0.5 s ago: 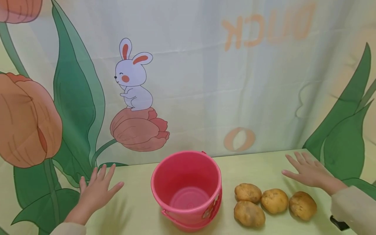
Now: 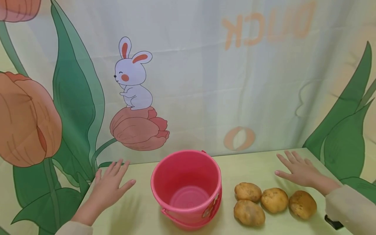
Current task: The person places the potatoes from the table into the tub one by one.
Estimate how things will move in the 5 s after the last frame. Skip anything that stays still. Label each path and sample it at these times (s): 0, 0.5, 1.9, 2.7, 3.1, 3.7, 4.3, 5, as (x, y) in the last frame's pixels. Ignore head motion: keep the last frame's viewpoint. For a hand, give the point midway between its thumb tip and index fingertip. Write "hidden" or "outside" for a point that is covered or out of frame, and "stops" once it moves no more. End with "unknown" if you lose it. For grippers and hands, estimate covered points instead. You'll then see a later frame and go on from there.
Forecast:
left hand: (137, 166) (146, 171) (168, 191) (173, 199) stops
right hand: (270, 159) (263, 160) (250, 171) (247, 179) (247, 182) (246, 185) (245, 186) (246, 181)

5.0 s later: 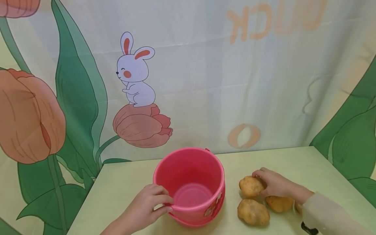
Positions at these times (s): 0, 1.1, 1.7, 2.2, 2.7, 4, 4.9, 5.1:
small yellow-brown potato: (252, 186) (251, 175) (248, 169) (244, 164) (241, 159) (213, 161) (199, 176) (197, 179)
right hand: (250, 180) (250, 170) (248, 164) (245, 159) (241, 153) (217, 154) (202, 169) (201, 172)

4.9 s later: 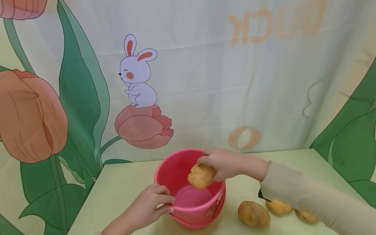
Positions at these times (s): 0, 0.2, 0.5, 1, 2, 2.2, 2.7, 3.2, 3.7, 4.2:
small yellow-brown potato: (202, 176) (200, 179) (198, 183) (194, 190) (190, 198) stops
right hand: (203, 170) (202, 173) (200, 177) (197, 184) (193, 192) (193, 192) (195, 191) (196, 191) (198, 189) (199, 186)

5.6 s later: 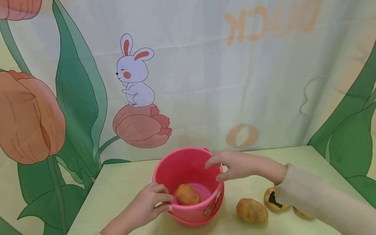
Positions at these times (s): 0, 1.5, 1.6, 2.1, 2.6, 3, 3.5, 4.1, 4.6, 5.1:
right hand: (209, 171) (230, 172) (230, 173) (237, 178) (242, 183) (245, 188) (247, 193) (249, 197) (250, 200) (249, 200)

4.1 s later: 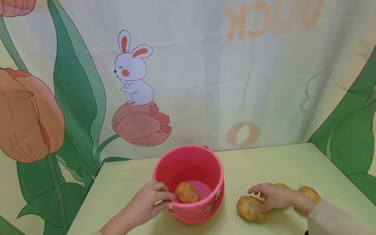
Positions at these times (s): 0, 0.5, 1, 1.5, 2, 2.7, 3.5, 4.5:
large potato with a gray patch: (253, 209) (252, 208) (253, 209) (252, 209) (251, 206) (251, 196) (248, 186) (242, 173)
right hand: (249, 195) (250, 199) (249, 199) (249, 199) (248, 197) (248, 187) (246, 177) (241, 165)

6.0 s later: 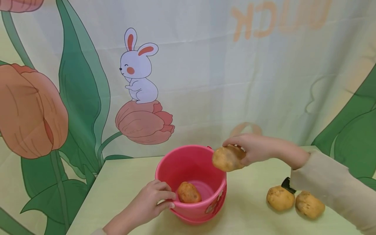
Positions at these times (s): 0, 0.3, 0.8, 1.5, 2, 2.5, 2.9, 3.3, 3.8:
large potato with a gray patch: (229, 159) (224, 159) (216, 159) (208, 165) (206, 171) (203, 178) (203, 181) (203, 187) (202, 193)
right hand: (228, 151) (224, 152) (215, 154) (208, 161) (206, 167) (203, 173) (204, 176) (204, 179) (203, 181)

